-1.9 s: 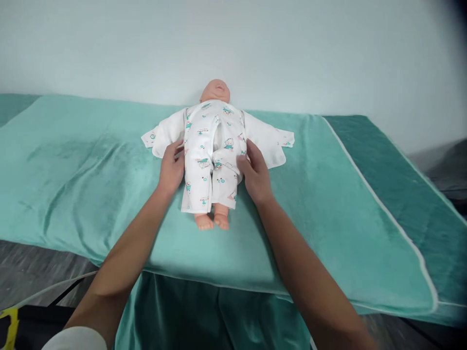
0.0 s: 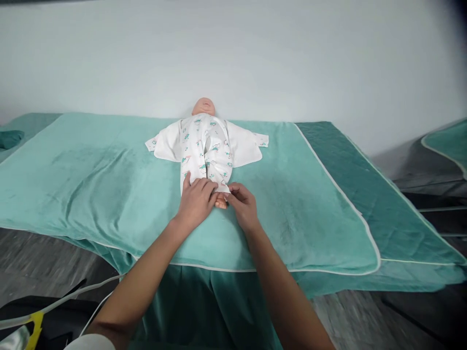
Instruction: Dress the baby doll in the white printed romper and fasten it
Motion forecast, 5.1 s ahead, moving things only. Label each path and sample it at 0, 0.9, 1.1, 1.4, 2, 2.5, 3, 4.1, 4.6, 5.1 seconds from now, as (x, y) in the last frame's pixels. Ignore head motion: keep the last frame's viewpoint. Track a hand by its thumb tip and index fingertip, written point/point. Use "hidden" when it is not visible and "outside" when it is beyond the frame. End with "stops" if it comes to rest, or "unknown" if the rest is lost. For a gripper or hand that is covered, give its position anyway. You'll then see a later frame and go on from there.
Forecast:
white printed baby pants: (206, 157) (205, 167) (205, 166) (205, 167) (204, 167) (208, 166) (208, 166) (204, 166) stops
left hand: (216, 192)/(218, 190) (209, 209)/(215, 203) (205, 210)/(214, 207) (194, 209)/(200, 204) (176, 187)/(182, 185) (197, 160)/(199, 151) (193, 156)/(194, 151) (173, 174)/(180, 176) (162, 163)/(159, 158) (163, 163)/(160, 159)
right hand: (224, 193)/(225, 194) (226, 210)/(228, 217) (225, 211)/(226, 217) (232, 206)/(231, 216) (238, 192)/(232, 184) (218, 168)/(214, 160) (220, 173)/(214, 173) (237, 175)/(228, 174) (256, 159)/(262, 160) (218, 139)/(221, 142)

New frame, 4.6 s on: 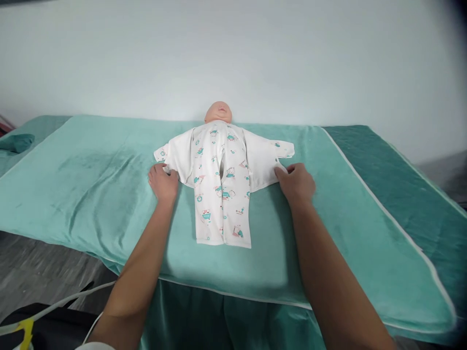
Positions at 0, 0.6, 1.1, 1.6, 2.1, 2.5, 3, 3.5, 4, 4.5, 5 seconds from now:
white printed baby shirt: (221, 152) (217, 153) (216, 151) (215, 151) (219, 140) (219, 141) (214, 139) (216, 141) (220, 148) stops
left hand: (170, 173)/(167, 167) (171, 173)/(167, 168) (172, 167)/(166, 162) (181, 157)/(181, 162) (222, 167)/(220, 168) (228, 176)/(224, 182) (205, 161)/(199, 178) (195, 141)/(200, 148) (215, 122)/(219, 129) (215, 115)/(217, 117) (219, 120)/(219, 121)
right hand: (277, 170)/(284, 172) (238, 152)/(241, 156) (214, 142)/(219, 127) (212, 144)/(217, 129) (221, 134)/(220, 125) (220, 136)/(218, 127) (214, 142)/(211, 146) (219, 139)/(220, 140) (221, 128)/(228, 128) (225, 115)/(224, 120) (220, 120)/(220, 121)

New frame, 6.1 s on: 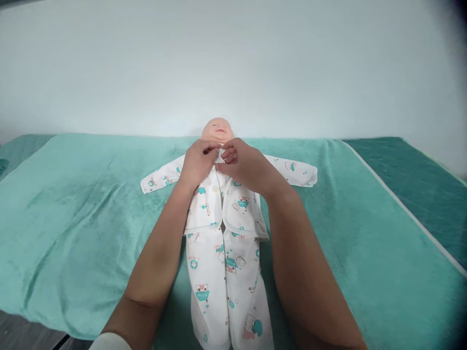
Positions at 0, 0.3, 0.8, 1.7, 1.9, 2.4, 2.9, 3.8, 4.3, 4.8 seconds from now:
left hand: (213, 151)/(223, 148) (213, 154)/(222, 152) (211, 168)/(216, 173) (221, 165)/(221, 168) (225, 166)/(225, 170) (222, 169)/(222, 171) (226, 170)/(223, 171) (216, 174)/(223, 167) (215, 175)/(223, 163) (218, 161)/(226, 150)
right hand: (220, 167)/(223, 156) (222, 172)/(225, 171) (230, 180)/(231, 185) (232, 172)/(234, 174) (232, 173)/(233, 174) (227, 177)/(228, 177) (225, 181)/(223, 181) (224, 180)/(224, 180) (230, 176)/(224, 175) (229, 178)/(225, 172)

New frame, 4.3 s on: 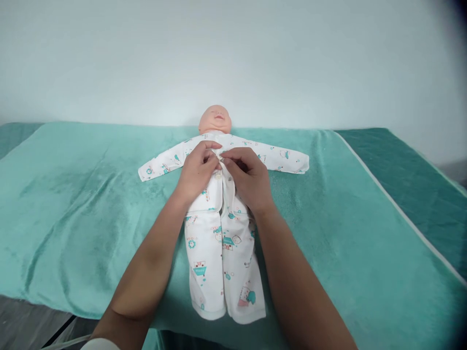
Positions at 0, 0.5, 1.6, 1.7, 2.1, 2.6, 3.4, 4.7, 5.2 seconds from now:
left hand: (213, 161)/(220, 149) (216, 146)/(224, 136) (214, 147)/(220, 137) (215, 146)/(220, 137) (215, 147)/(222, 139) (212, 155)/(220, 154) (215, 179)/(216, 181) (211, 159)/(205, 163) (214, 161)/(205, 165)
right hand: (227, 161)/(222, 160) (227, 163)/(223, 157) (218, 150)/(215, 143) (218, 149)/(215, 142) (218, 150)/(215, 141) (233, 150)/(234, 159) (222, 171)/(227, 187) (216, 182)/(225, 183) (217, 178)/(223, 181)

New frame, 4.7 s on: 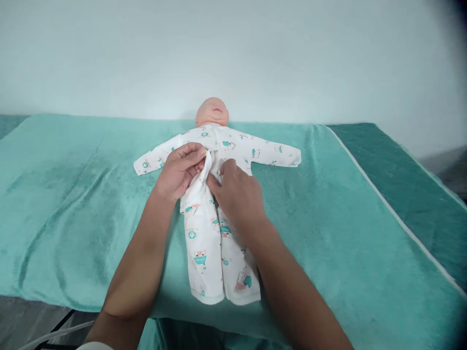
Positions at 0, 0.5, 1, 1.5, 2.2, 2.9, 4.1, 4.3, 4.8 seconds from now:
left hand: (209, 150)/(202, 154) (212, 152)/(203, 157) (212, 151)/(204, 157) (214, 155)/(209, 158) (220, 161)/(216, 163) (220, 164)/(217, 167) (227, 168)/(214, 170) (226, 167)/(215, 172) (218, 171)/(218, 171)
right hand: (213, 174)/(222, 175) (214, 170)/(220, 173) (207, 178)/(224, 190) (218, 172)/(227, 171) (225, 160)/(233, 174) (221, 159)/(225, 179) (218, 176)/(223, 172) stops

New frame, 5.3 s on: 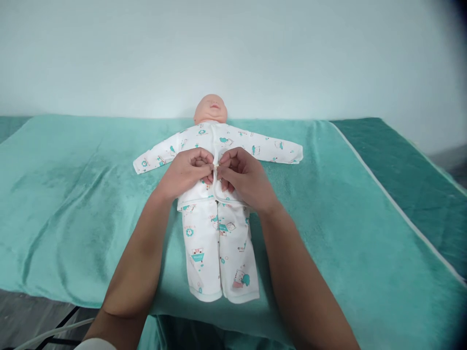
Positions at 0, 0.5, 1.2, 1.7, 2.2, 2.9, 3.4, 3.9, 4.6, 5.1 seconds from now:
left hand: (212, 170)/(214, 166) (202, 152)/(208, 147) (215, 152)/(224, 140) (217, 136)/(218, 127) (176, 156)/(175, 141) (132, 164)/(134, 152) (136, 174)/(142, 155) (164, 235)/(168, 218) (206, 299)/(208, 291) (195, 290)/(194, 288)
right hand: (218, 171)/(223, 165) (237, 151)/(240, 153) (222, 157)/(220, 139) (218, 153)/(219, 132) (261, 154)/(266, 140) (291, 159)/(294, 153) (284, 165)/(287, 148) (254, 246)/(254, 223) (244, 297)/(260, 307) (238, 305)/(249, 303)

